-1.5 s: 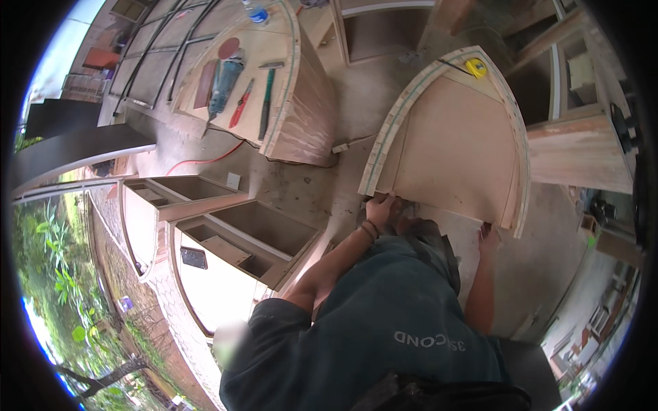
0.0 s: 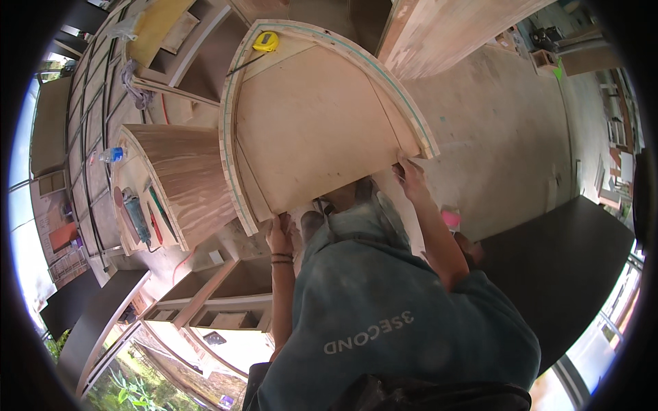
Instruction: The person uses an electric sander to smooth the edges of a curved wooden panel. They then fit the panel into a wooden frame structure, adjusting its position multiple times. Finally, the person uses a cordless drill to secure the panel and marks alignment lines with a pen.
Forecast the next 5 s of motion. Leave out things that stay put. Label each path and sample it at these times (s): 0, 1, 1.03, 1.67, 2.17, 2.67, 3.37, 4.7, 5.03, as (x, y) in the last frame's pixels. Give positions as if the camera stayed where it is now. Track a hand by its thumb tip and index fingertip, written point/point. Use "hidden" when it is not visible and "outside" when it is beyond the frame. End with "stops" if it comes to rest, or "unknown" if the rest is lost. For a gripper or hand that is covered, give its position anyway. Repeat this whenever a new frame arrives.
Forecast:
left hand: (273, 213)/(280, 210) (278, 211)/(285, 207) (278, 211)/(285, 207) (313, 223)/(312, 217) (309, 244)/(308, 244) (311, 237)/(310, 250) (317, 250)/(320, 256) (250, 269)/(256, 263) (250, 251)/(253, 240)
right hand: (401, 154)/(396, 161) (401, 148)/(398, 158) (401, 147)/(398, 157) (366, 183)/(373, 188) (348, 164)/(347, 146) (343, 169)/(337, 142) (338, 158)/(327, 132) (285, 157)/(289, 139) (280, 162)/(285, 144)

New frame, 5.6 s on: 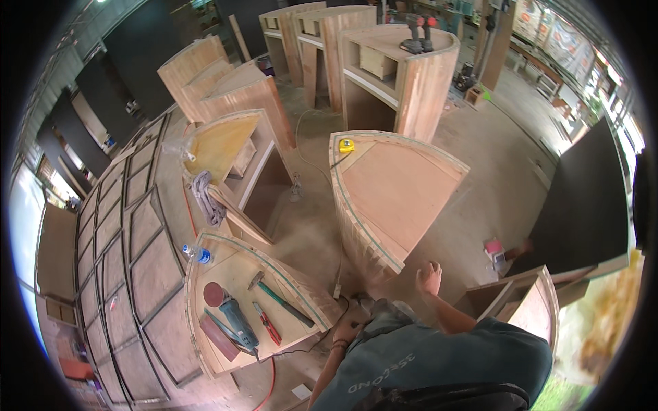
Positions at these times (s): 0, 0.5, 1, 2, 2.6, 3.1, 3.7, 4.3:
grey and red cordless drill: (413, 33) (413, 33) (413, 33) (413, 33) (413, 33) (413, 33) (409, 32) (434, 34)
left hand: (364, 326)/(358, 322) (370, 334)/(364, 330) (391, 320)/(384, 316) (481, 180)/(478, 180) (472, 106)/(469, 105) (442, 49)/(431, 44) (414, 35)/(409, 34) (428, 34)/(419, 31)
right hand: (420, 271)/(424, 262) (427, 329)/(426, 327) (431, 316)/(433, 316) (484, 250)/(482, 251) (507, 187)/(505, 188) (491, 140)/(489, 142) (464, 63)/(461, 61) (445, 41)/(439, 35)

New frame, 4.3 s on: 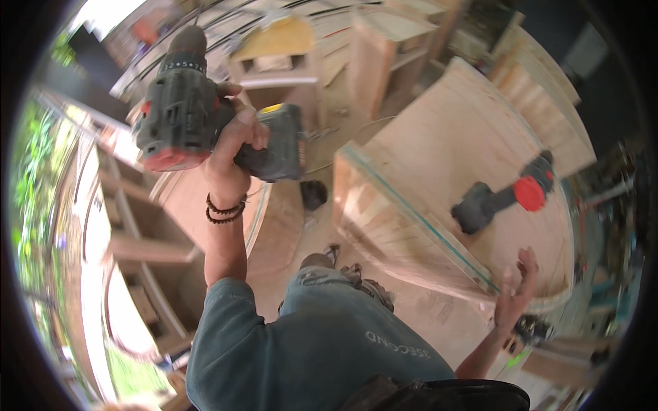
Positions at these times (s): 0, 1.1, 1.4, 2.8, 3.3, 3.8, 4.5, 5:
grey and red cordless drill: (214, 123) (209, 223) (213, 220) hidden (214, 198) stops
black cordless drill with bright red cap: (504, 195) (336, 144) (239, 153) (258, 163) stops
left hand: (249, 116)/(242, 90) (223, 220)/(209, 214) (225, 222)/(210, 214) (261, 149)/(261, 133) (372, 132)/(363, 117) (375, 139)/(366, 137) (325, 187)/(324, 189) (292, 182)/(291, 190)
right hand: (508, 269)/(525, 251) (307, 162)/(317, 148) (234, 174)/(248, 154) (489, 291)/(501, 232) unknown

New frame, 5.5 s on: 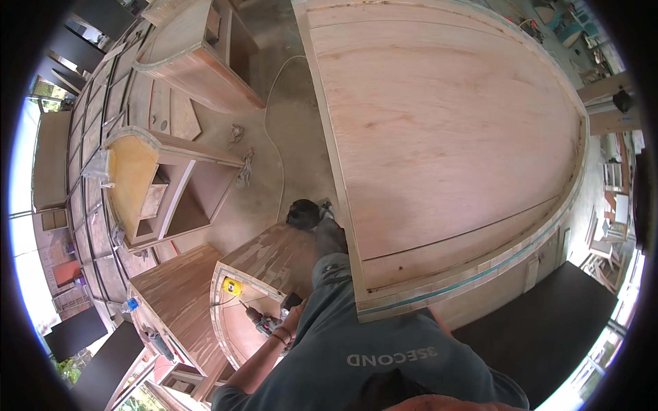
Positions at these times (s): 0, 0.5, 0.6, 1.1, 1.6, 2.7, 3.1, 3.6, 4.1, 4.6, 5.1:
large arched plywood panel: (447, 128) (447, 128) (447, 128) (447, 128) (447, 128) (447, 128) (447, 128) (447, 128) (447, 128) (447, 128) (461, 126)
black pen: hidden hidden hidden hidden hidden hidden hidden hidden hidden (319, 287) (351, 275)
left hand: (314, 316)/(315, 300) (307, 315)/(309, 299) (306, 315)/(308, 300) (283, 301)/(288, 302) (287, 291)/(278, 304) (289, 238)/(267, 239) (287, 225)/(272, 228) (265, 207)/(259, 204) (280, 135)/(290, 143) (306, 49)/(314, 69) (305, 29)/(315, 40)
right hand: (455, 286)/(451, 283) (426, 315)/(424, 314) (425, 316)/(422, 315) (427, 322)/(424, 321) (415, 327)/(413, 325) (354, 343)/(353, 341) (338, 339)/(336, 337) (321, 330)/(319, 327) (252, 274)/(253, 273) (321, 280)/(304, 279) (349, 254)/(334, 245)

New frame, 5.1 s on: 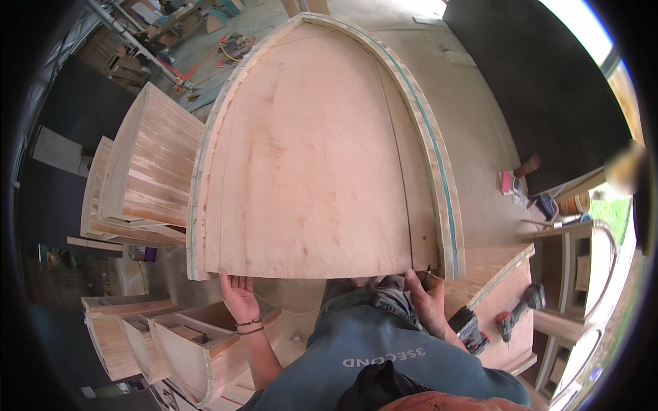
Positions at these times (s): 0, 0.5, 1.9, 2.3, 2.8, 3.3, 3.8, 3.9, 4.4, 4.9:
large arched plywood panel: (314, 164) (310, 164) (326, 171) (328, 168) (303, 167) (310, 173) (309, 166) (307, 163) (342, 164) (395, 167)
left hand: (220, 271)/(230, 264) (224, 271)/(237, 263) (219, 272)/(229, 260) (220, 272)/(231, 260) (230, 274)/(239, 270) (240, 275)/(257, 275) (239, 272)/(257, 275) (238, 272)/(257, 276) (255, 295)/(269, 290) (209, 276)/(213, 267)
right hand: (410, 274)/(402, 284) (420, 267)/(408, 278) (409, 270)/(405, 291) (409, 271)/(410, 291) (420, 266)/(417, 286) (432, 260)/(425, 270) (432, 261)/(424, 277) (431, 262)/(423, 279) (430, 263)/(427, 262) (454, 294)/(457, 283)

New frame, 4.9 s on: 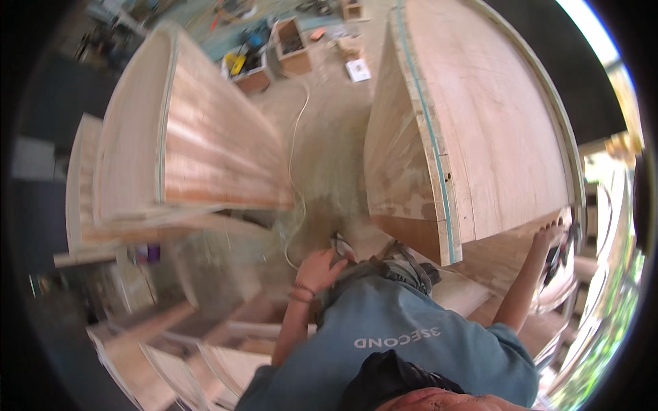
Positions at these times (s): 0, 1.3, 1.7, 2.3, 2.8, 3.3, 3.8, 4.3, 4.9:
large arched plywood panel: (499, 128) (475, 146) (472, 166) (447, 180) (449, 133) (471, 119) (495, 127) (507, 149) (498, 130)
black pen: hidden hidden hidden hidden hidden (511, 254) (457, 264) (453, 266) (451, 277)
left hand: (346, 264)/(335, 251) (363, 6)/(368, 7) outside outside outside outside outside outside outside
right hand: (563, 223)/(558, 217) (553, 262)/(542, 260) (556, 287)/(541, 307) (528, 286)/(528, 303) (525, 244)/(523, 258) (509, 241)/(502, 250) (466, 250)/(457, 254) (469, 256)/(462, 254) (472, 261)/(467, 251)

